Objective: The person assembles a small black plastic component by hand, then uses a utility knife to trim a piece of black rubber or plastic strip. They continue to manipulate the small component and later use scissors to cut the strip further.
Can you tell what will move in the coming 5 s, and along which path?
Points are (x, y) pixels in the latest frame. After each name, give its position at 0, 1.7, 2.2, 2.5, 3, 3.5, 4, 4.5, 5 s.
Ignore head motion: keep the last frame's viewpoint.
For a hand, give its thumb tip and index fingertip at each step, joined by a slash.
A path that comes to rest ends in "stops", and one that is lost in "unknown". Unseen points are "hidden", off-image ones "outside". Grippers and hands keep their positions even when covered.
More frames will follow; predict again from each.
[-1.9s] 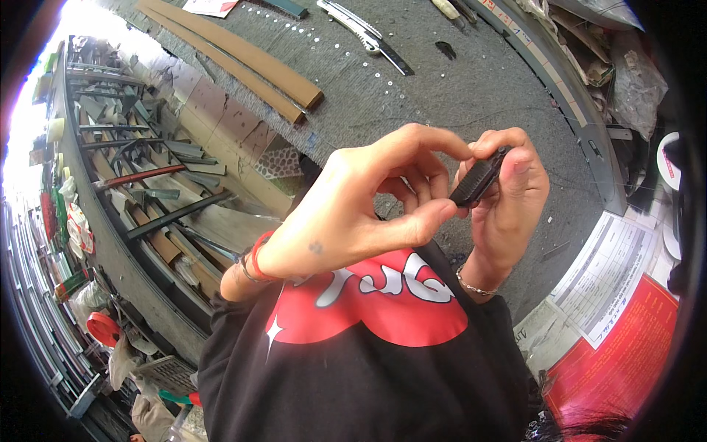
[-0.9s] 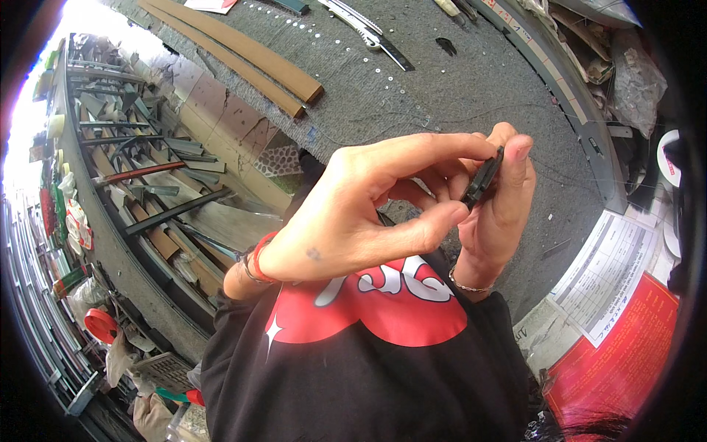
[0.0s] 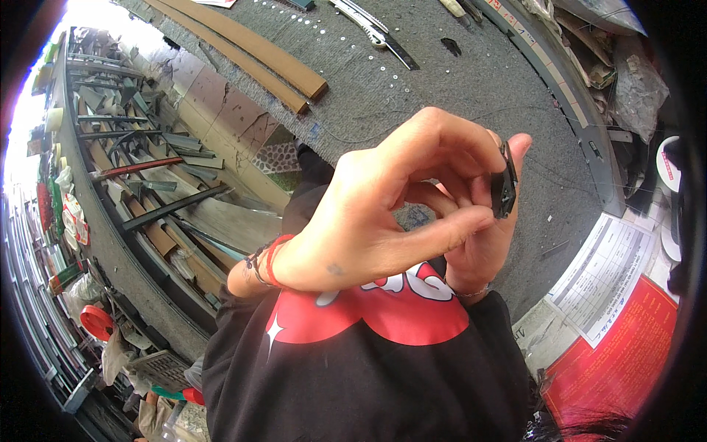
small black plastic component: (505, 183) (494, 255) (483, 259) (473, 276) (484, 264) (463, 228) (451, 259) (456, 269) (454, 263)
left hand: (475, 230)/(485, 150) (454, 234)/(477, 210) (448, 239)/(471, 214) (432, 244)/(457, 235) (444, 294)/(456, 233) (435, 263)/(449, 216) (439, 291)/(434, 234) (432, 279)/(431, 240) (433, 281)/(422, 247)
right hand: (524, 136)/(477, 175) (450, 281)/(512, 246) (455, 280)/(500, 254) (436, 276)/(516, 268) (454, 294)/(515, 257) (495, 224)/(488, 188) (488, 260)/(494, 240) (480, 266)/(494, 257) (472, 259)/(482, 236)

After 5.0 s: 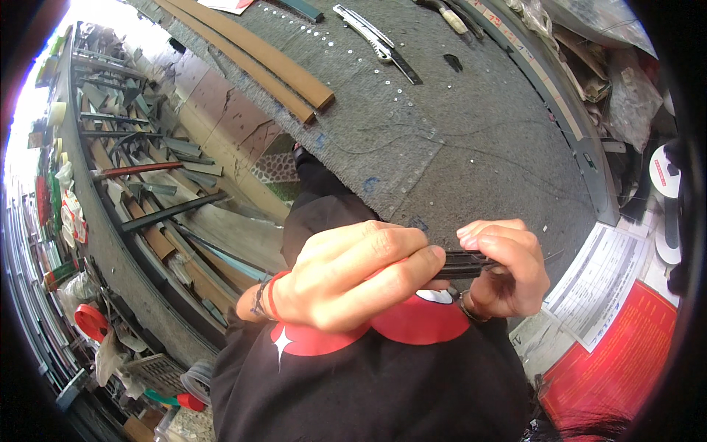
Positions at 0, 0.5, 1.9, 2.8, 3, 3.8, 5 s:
small black plastic component: (458, 264) (450, 270) (445, 283) (441, 266) (425, 244) (405, 196) (405, 183)
left hand: (439, 281)/(430, 249) (429, 286)/(424, 254) (412, 287)/(415, 259) (427, 293)/(427, 234) (428, 271)/(432, 239) (401, 206)/(406, 211) (391, 191)/(407, 200)
right hand: (475, 260)/(484, 239) (472, 257)/(473, 241) (460, 281)/(471, 259) (448, 270)/(464, 247) (442, 258)/(448, 237) (423, 216)/(424, 192) (420, 183)/(417, 166)

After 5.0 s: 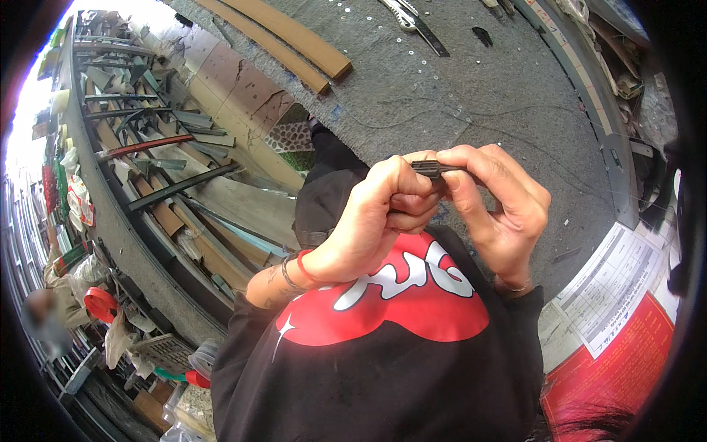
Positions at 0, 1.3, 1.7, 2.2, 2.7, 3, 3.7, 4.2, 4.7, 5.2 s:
small black plastic component: (431, 169) (431, 168) (433, 165) (431, 167) (429, 185) (430, 184) (425, 209) (438, 232) (438, 206) (422, 203)
left hand: (414, 177)/(432, 188) (417, 165)/(421, 205) (397, 137)/(389, 204) (392, 128)/(385, 212) (402, 133)/(384, 209) (401, 136)/(383, 206) (429, 215)/(420, 187) (413, 220)/(424, 203) (429, 226)/(426, 179) (433, 222)/(415, 190)
right hand: (449, 170)/(447, 151) (459, 168)/(451, 157) (460, 167)/(452, 156) (458, 176)/(452, 153) (460, 164)/(450, 154) (450, 195)/(450, 169) (455, 204)/(458, 188) (463, 223)/(465, 209) (471, 208)/(471, 184) (451, 204)/(451, 185)

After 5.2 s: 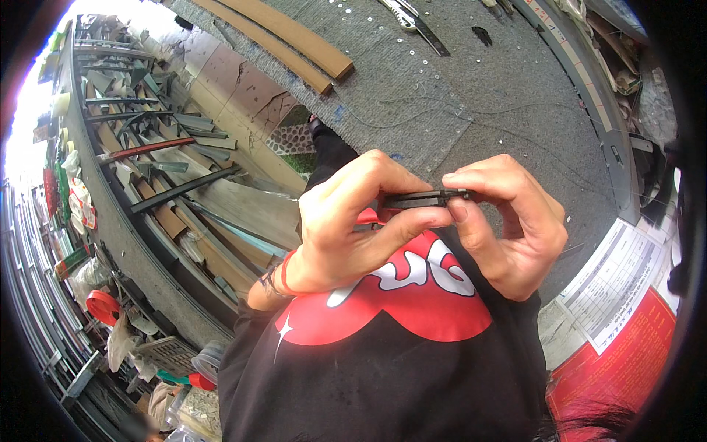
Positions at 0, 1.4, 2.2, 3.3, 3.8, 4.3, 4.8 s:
small black plastic component: (428, 199) (438, 168) (392, 168) (438, 160) (423, 162) (437, 183) (445, 189)
left hand: (439, 218)/(421, 187) (413, 177)/(441, 161) (380, 147)/(397, 163) (404, 131)/(417, 140) (398, 136)/(414, 127) (417, 177)/(432, 149) (412, 168)/(426, 152)
right hand: (456, 200)/(456, 181) (460, 151)/(453, 154) (502, 138)/(487, 143) (456, 132)/(423, 132) (449, 153)/(428, 140) (474, 190)/(433, 155) (494, 185)/(427, 153)

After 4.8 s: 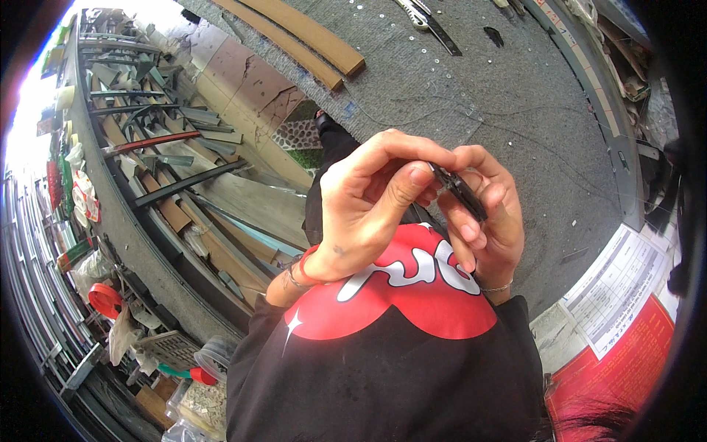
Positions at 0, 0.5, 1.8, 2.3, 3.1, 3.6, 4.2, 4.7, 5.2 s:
small black plastic component: (458, 191) (456, 186) (425, 206) (436, 184) (441, 153) (428, 161) (419, 149) (395, 176) (413, 155)
left hand: (426, 169)/(441, 153) (418, 164)/(429, 152) (398, 169)/(407, 155) (403, 153)/(417, 140) (417, 158)/(427, 143) (388, 129)/(408, 121) (411, 137)/(427, 148) (373, 112)/(397, 131) (361, 104)/(389, 115)
right hand: (507, 189)/(441, 154) (506, 177)/(431, 154) (471, 213)/(407, 168) (458, 223)/(427, 154) (434, 182)/(421, 152) (426, 178)/(412, 174) (425, 160)/(394, 181) (398, 192)/(375, 147) (436, 140)/(389, 138)

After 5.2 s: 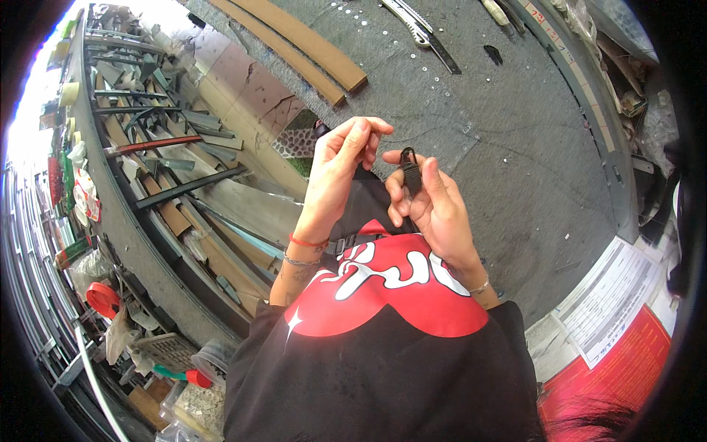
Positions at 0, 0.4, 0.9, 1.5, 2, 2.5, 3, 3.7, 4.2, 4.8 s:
small black plastic component: (411, 172) (420, 156) (411, 170) (430, 157) (434, 156) (430, 176) (422, 164) (433, 168) (432, 164) (451, 149)
left hand: (363, 122)/(389, 133) (392, 131)/(409, 131) (408, 147)/(409, 151) (368, 118)/(380, 126) (384, 123)/(396, 131) (421, 155)/(416, 155) (411, 149)/(402, 156) (410, 147)/(408, 155) (406, 141)/(410, 140) (425, 112)/(417, 110)
right hand: (433, 159)/(389, 155) (430, 154)/(400, 144) (410, 170)/(412, 127) (442, 154)/(413, 168) (434, 156)/(416, 135) (462, 154)/(423, 122) (427, 173)/(407, 175) (453, 145)/(416, 179) (440, 156)/(409, 149) (451, 150)/(433, 131)

